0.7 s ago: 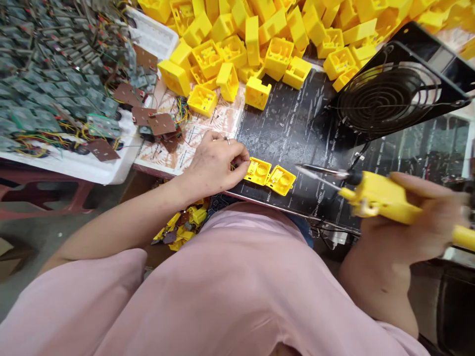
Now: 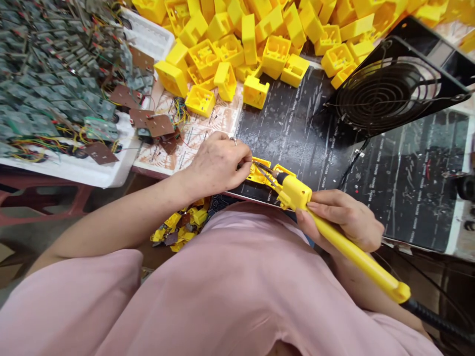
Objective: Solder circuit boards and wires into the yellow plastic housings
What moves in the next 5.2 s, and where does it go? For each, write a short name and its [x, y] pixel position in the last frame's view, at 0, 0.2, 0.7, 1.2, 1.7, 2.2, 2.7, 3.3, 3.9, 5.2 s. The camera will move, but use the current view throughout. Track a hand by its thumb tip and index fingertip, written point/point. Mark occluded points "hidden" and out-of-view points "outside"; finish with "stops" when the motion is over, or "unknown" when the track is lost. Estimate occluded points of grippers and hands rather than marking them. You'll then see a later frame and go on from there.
yellow soldering gun: [295, 193] [295, 193] [317, 193] [301, 191] [309, 190] [313, 187] [315, 187] [318, 187] [349, 167] [312, 144]
yellow plastic housing: [258, 171] [258, 170] [258, 170] [258, 170] [257, 171] [256, 170] [259, 169] [257, 170] [245, 162] [245, 162]
yellow plastic housing: [282, 176] [282, 176] [282, 176] [282, 176] [282, 176] [282, 176] [282, 176] [282, 176] [282, 176] [270, 169]
left hand: [245, 159]/[244, 165] [245, 159]/[244, 166] [244, 159]/[243, 165] [241, 160]/[240, 163] [242, 158]/[240, 162] [245, 159]/[243, 164] [241, 167]/[237, 173] [241, 166]/[238, 173] [229, 139]/[229, 133] [173, 1]/[201, 29]
right hand: [296, 204]/[305, 215] [297, 202]/[308, 213] [310, 204]/[321, 213] [302, 199]/[311, 211] [312, 200]/[322, 210] [316, 198]/[329, 187] unknown

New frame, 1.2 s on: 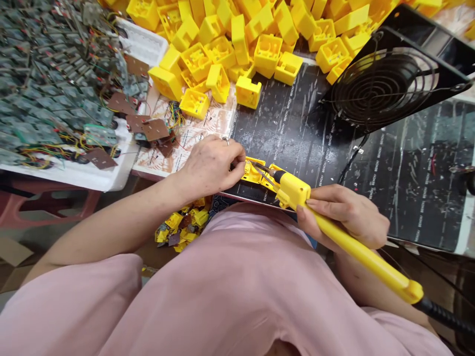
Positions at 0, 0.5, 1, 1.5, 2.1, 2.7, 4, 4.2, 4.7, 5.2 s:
yellow soldering gun: [294, 191] [301, 189] [305, 187] [308, 187] [310, 186] [344, 165] [306, 143] [305, 144] [318, 149] [370, 182]
yellow plastic housing: [253, 170] [252, 171] [251, 171] [253, 170] [252, 171] [239, 163] [239, 163] [239, 163] [239, 163] [244, 168]
yellow plastic housing: [274, 178] [274, 178] [274, 178] [274, 178] [274, 178] [274, 178] [263, 169] [263, 169] [260, 174] [260, 175]
green circuit board with wires: hidden hidden hidden hidden hidden hidden [178, 53] [202, 76] [225, 115] [230, 119]
left hand: [237, 161]/[236, 163] [238, 159]/[236, 163] [240, 160]/[239, 165] [236, 167]/[233, 174] [237, 167]/[234, 173] [223, 140]/[224, 134] [159, 8]/[190, 33] [186, 63]/[217, 61] [206, 116]/[210, 122] [244, 157]/[244, 165]
right hand: [295, 199]/[303, 211] [304, 199]/[315, 210] [309, 198]/[320, 186] unknown

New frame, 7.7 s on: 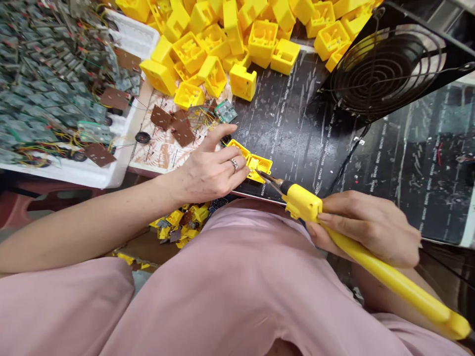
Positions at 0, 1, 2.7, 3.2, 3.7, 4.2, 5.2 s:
yellow soldering gun: [304, 203] [303, 194] hidden [298, 92] [293, 109] [400, 176] [310, 189]
yellow plastic housing: [243, 82] [243, 82] [243, 82] [271, 131] [268, 150] [269, 155] [269, 154]
left hand: [250, 164]/[236, 171] [247, 154]/[240, 161] [210, 95]/[220, 100] [218, 64]/[220, 93] [246, 134]/[248, 139] [250, 148]/[244, 153] [255, 149]/[247, 152]
right hand: [307, 217]/[319, 226] [300, 206]/[314, 216] unknown

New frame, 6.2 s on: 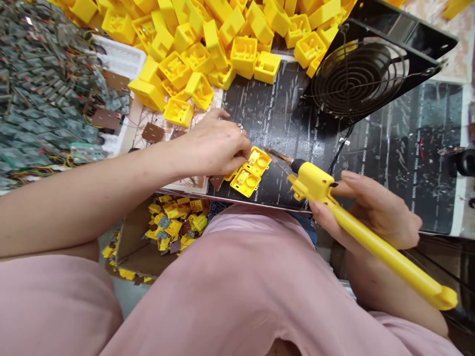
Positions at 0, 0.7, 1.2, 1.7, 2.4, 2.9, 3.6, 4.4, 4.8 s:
yellow soldering gun: [314, 183] [319, 179] [295, 184] [324, 174] [260, 142] [300, 145] [304, 144] [266, 154] [278, 140]
yellow plastic housing: [232, 175] [232, 175] [232, 175] [232, 175] [232, 175] [232, 175] [232, 175] [190, 206] hidden
yellow plastic housing: [246, 181] [246, 181] [246, 181] [246, 181] [242, 181] [274, 184] [278, 182] [234, 205] hidden
yellow plastic housing: [258, 161] [259, 162] [259, 163] [260, 161] [270, 163] [279, 165] [282, 164] [235, 178] hidden
wired circuit board with brown plate: [216, 182] [216, 182] [216, 182] [216, 182] [216, 182] [216, 182] [216, 182] [206, 216] hidden
green circuit board with wires: hidden hidden hidden hidden [212, 135] [212, 135] [212, 135] [213, 186] hidden
green circuit board with wires: hidden hidden hidden hidden hidden hidden [150, 111] [162, 136] [168, 146]
left hand: [242, 154]/[237, 160] [245, 147]/[245, 153] [247, 150]/[244, 156] [250, 150]/[246, 155] [196, 164]/[207, 140] [180, 142]/[194, 125] [159, 116]/[170, 120] [196, 188]/[211, 189] [174, 202]/[173, 172]
right hand: [308, 199]/[338, 175] [310, 194]/[331, 175] [288, 197]/[304, 207] [307, 203]/[330, 181] [231, 193]/[239, 164] [270, 192]/[269, 167] [272, 192]/[270, 164] [243, 221]/[242, 180] [246, 189]/[248, 171]

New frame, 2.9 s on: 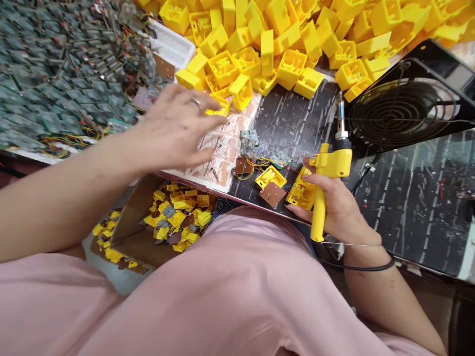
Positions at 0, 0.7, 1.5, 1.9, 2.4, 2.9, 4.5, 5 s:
yellow soldering gun: [333, 163] [337, 163] [299, 166] [323, 156] [335, 174] [362, 168] [391, 173] [356, 176]
yellow plastic housing: [270, 179] [270, 179] [221, 200] hidden hidden hidden hidden hidden
yellow plastic housing: [299, 196] [303, 195] [258, 208] hidden hidden hidden hidden hidden
yellow plastic housing: [307, 178] [310, 178] [264, 182] hidden hidden hidden hidden hidden
wired circuit board with brown plate: [272, 194] [272, 194] [230, 217] hidden hidden hidden hidden hidden
green circuit board with wires: [249, 139] [249, 139] [237, 186] hidden hidden hidden hidden hidden
green circuit board with wires: hidden [193, 102] [198, 128] [200, 139] stops
yellow plastic housing: hidden hidden hidden hidden hidden [302, 169] [269, 183] [269, 183]
yellow plastic housing: hidden hidden hidden hidden hidden [314, 146] [293, 187] [293, 187]
left hand: [213, 137]/[228, 123] [203, 109]/[207, 114] [221, 185]/[232, 188] [195, 195]/[197, 164] [246, 99]/[255, 85] [299, 163]/[318, 159] [224, 148]/[226, 150] [227, 151]/[226, 158]
right hand: [290, 203]/[298, 178] [292, 202]/[299, 176] [261, 227]/[271, 187] [273, 196]/[286, 179] [300, 199]/[329, 174] [307, 199]/[344, 176] [308, 199]/[334, 183] [307, 195]/[317, 194]

